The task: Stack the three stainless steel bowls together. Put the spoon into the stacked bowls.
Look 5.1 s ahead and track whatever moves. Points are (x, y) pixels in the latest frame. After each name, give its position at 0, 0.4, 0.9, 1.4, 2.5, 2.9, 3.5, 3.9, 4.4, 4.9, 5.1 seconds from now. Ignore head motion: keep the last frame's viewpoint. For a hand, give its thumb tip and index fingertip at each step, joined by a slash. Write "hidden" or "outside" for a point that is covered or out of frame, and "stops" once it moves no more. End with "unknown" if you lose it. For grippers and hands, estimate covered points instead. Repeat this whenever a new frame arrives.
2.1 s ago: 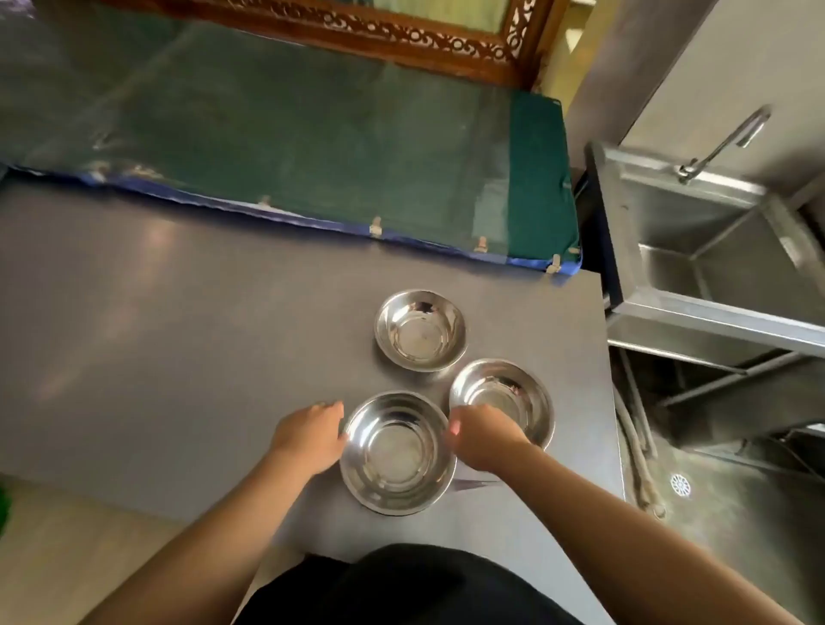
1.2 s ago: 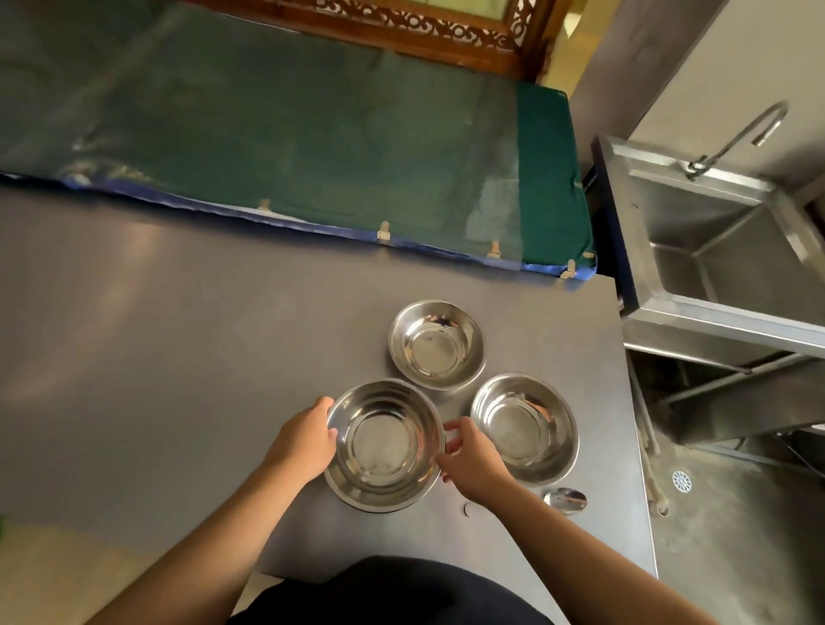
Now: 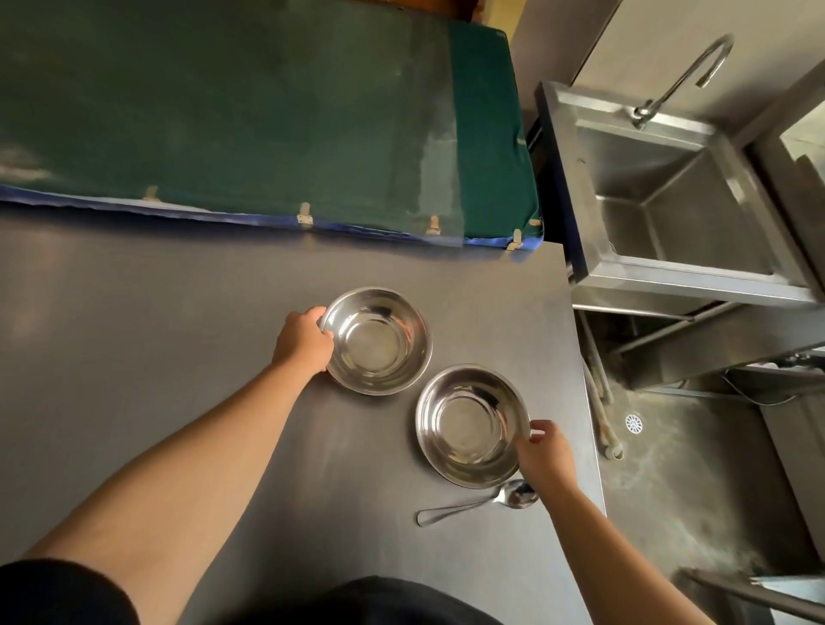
stainless steel bowl: (374, 340) (370, 349) (365, 384) hidden hidden hidden hidden hidden hidden hidden hidden
stainless steel bowl: (472, 425) (472, 435) (445, 436) (380, 420) (371, 427) (368, 438) (342, 470) (334, 478) stops
metal spoon: (480, 504) (480, 504) (480, 504) (480, 504) (477, 517) (474, 522) (361, 502) (325, 534) (332, 538) (329, 516) (331, 515)
left hand: (320, 331)/(325, 314) (319, 348)/(322, 336) (321, 381)/(322, 363) (310, 402)/(320, 402) (324, 444)/(311, 421) (322, 460)/(304, 432) (305, 488)/(293, 469) (296, 501)/(289, 490) (303, 501)/(289, 490) (298, 464)/(278, 423) (303, 454)/(300, 434)
right hand: (518, 433)/(529, 426) (522, 452)/(523, 441) (503, 447)/(496, 431) (443, 422)/(441, 406) (477, 513)/(464, 498) (479, 504)/(458, 494) (386, 472)/(375, 460) (346, 507)/(335, 490) (349, 522)/(345, 513) (392, 480)/(405, 438) (393, 483)/(412, 460)

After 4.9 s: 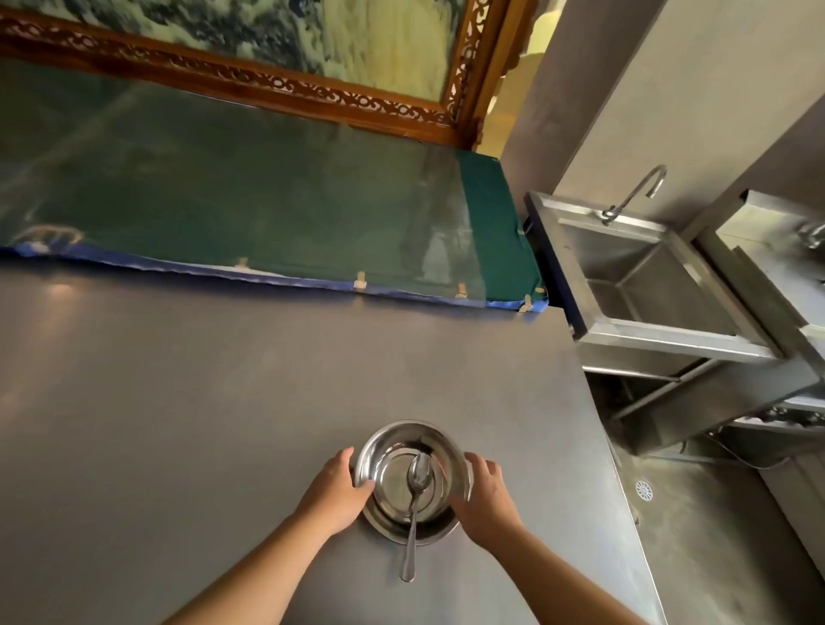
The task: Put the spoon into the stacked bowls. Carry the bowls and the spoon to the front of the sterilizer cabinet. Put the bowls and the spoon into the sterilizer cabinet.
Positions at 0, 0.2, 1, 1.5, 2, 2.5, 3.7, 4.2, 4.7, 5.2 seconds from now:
stainless steel bowl: (412, 482) (412, 481) (497, 474) outside outside hidden hidden hidden hidden hidden
metal spoon: (414, 509) (414, 511) (498, 508) outside outside hidden hidden hidden hidden hidden
left hand: (371, 479)/(348, 447) (376, 469)/(368, 455) (458, 436)/(457, 434) outside outside unknown
right hand: (454, 491)/(461, 456) (454, 497)/(464, 481) (565, 503)/(558, 483) outside outside unknown

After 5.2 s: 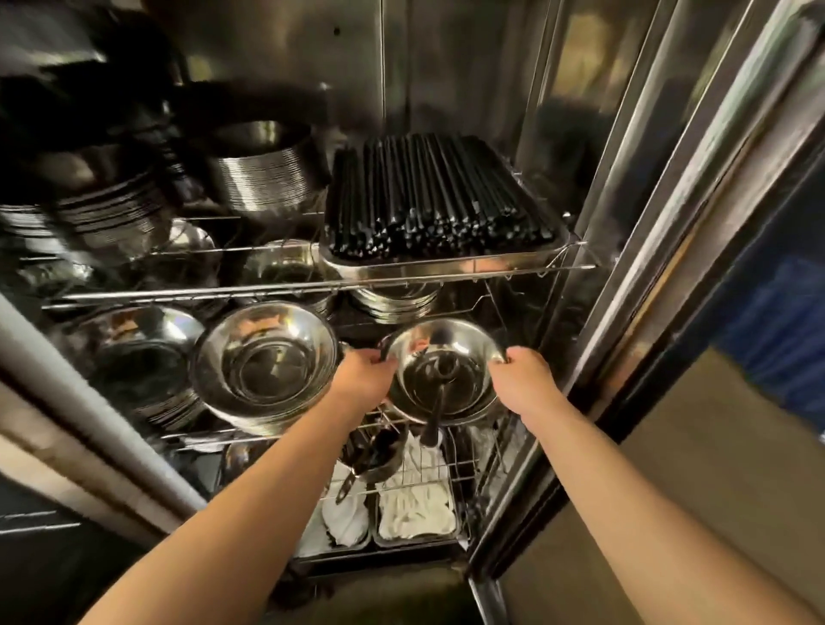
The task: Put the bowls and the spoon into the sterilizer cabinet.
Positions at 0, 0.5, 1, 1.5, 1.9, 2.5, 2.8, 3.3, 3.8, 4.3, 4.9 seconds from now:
metal spoon: (438, 398) (436, 387) (434, 401) (422, 395) (400, 401) (390, 468) (376, 464) (371, 467) hidden hidden hidden
left hand: (400, 357)/(398, 376) (406, 349)/(396, 355) (403, 387)/(379, 359) (372, 454)/(359, 415) (360, 474)/(353, 417) (342, 465)/(354, 414) (347, 465)/(353, 413) (354, 473)/(351, 417) (365, 471)/(355, 413) (431, 406)/(395, 364) (427, 409)/(399, 372)
right hand: (493, 356)/(495, 365) (486, 354)/(502, 342) (447, 383)/(422, 360) (437, 390)/(421, 390) (409, 404)/(399, 397) (418, 473)/(396, 465) (401, 468)/(381, 459) (388, 466)/(381, 464) (409, 450)/(403, 448) (453, 365)/(464, 336) (443, 415)/(471, 339)

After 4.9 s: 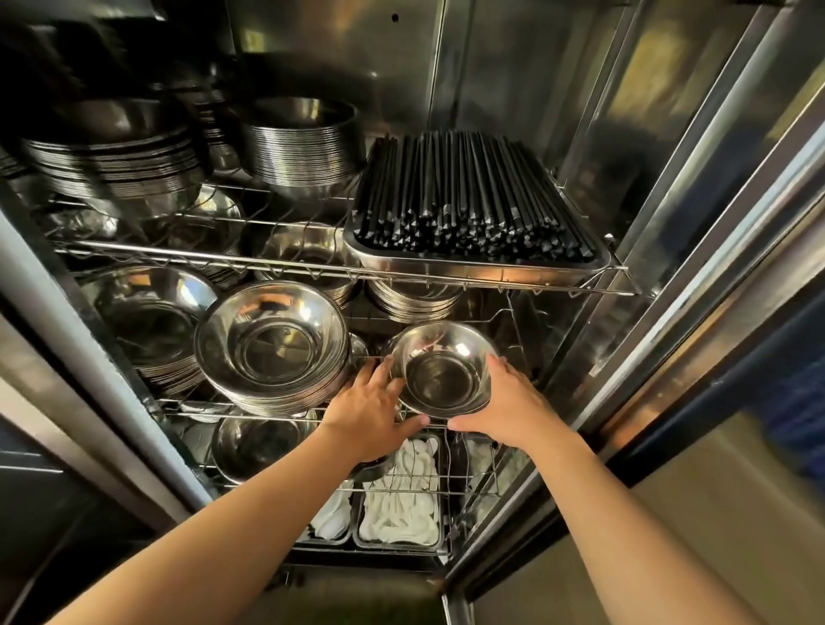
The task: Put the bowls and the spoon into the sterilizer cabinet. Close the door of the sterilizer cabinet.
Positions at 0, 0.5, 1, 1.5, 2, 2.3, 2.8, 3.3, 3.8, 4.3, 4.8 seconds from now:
stainless steel bowl: (441, 369) (417, 372) (410, 371) stops
glass sterilizer cabinet door with steel frame: (728, 483) (728, 483) (728, 483) (728, 483) (728, 483) (728, 483) (728, 483) (728, 483) outside outside (457, 589)
left hand: (429, 416)/(405, 373) (401, 418)/(376, 385) (407, 420)/(385, 383) (403, 417)/(383, 384) (381, 434)/(372, 395) (332, 518)/(324, 485) outside unknown
right hand: (444, 426)/(485, 351) (420, 430)/(461, 354) (415, 373)/(459, 330) (464, 357)/(460, 349) (455, 361)/(473, 337) (469, 410)/(478, 378) unknown

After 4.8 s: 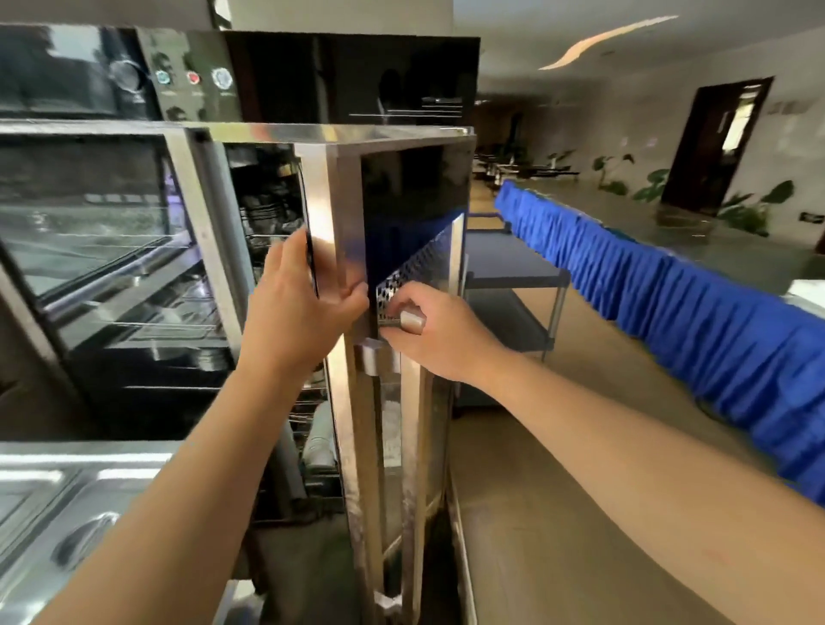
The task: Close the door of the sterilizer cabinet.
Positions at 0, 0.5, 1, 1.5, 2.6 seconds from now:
glass sterilizer cabinet door with steel frame: (406, 380) (388, 324) (405, 308) (398, 300) (399, 301)
left hand: (364, 285)/(323, 254) (227, 247)/(213, 240) (205, 222)/(198, 219) (207, 261)/(194, 242) (227, 286)/(208, 257)
right hand: (382, 328)/(385, 312) (237, 340)/(245, 346) (211, 299)/(217, 310) (211, 280)/(219, 290) (225, 270)/(223, 272)

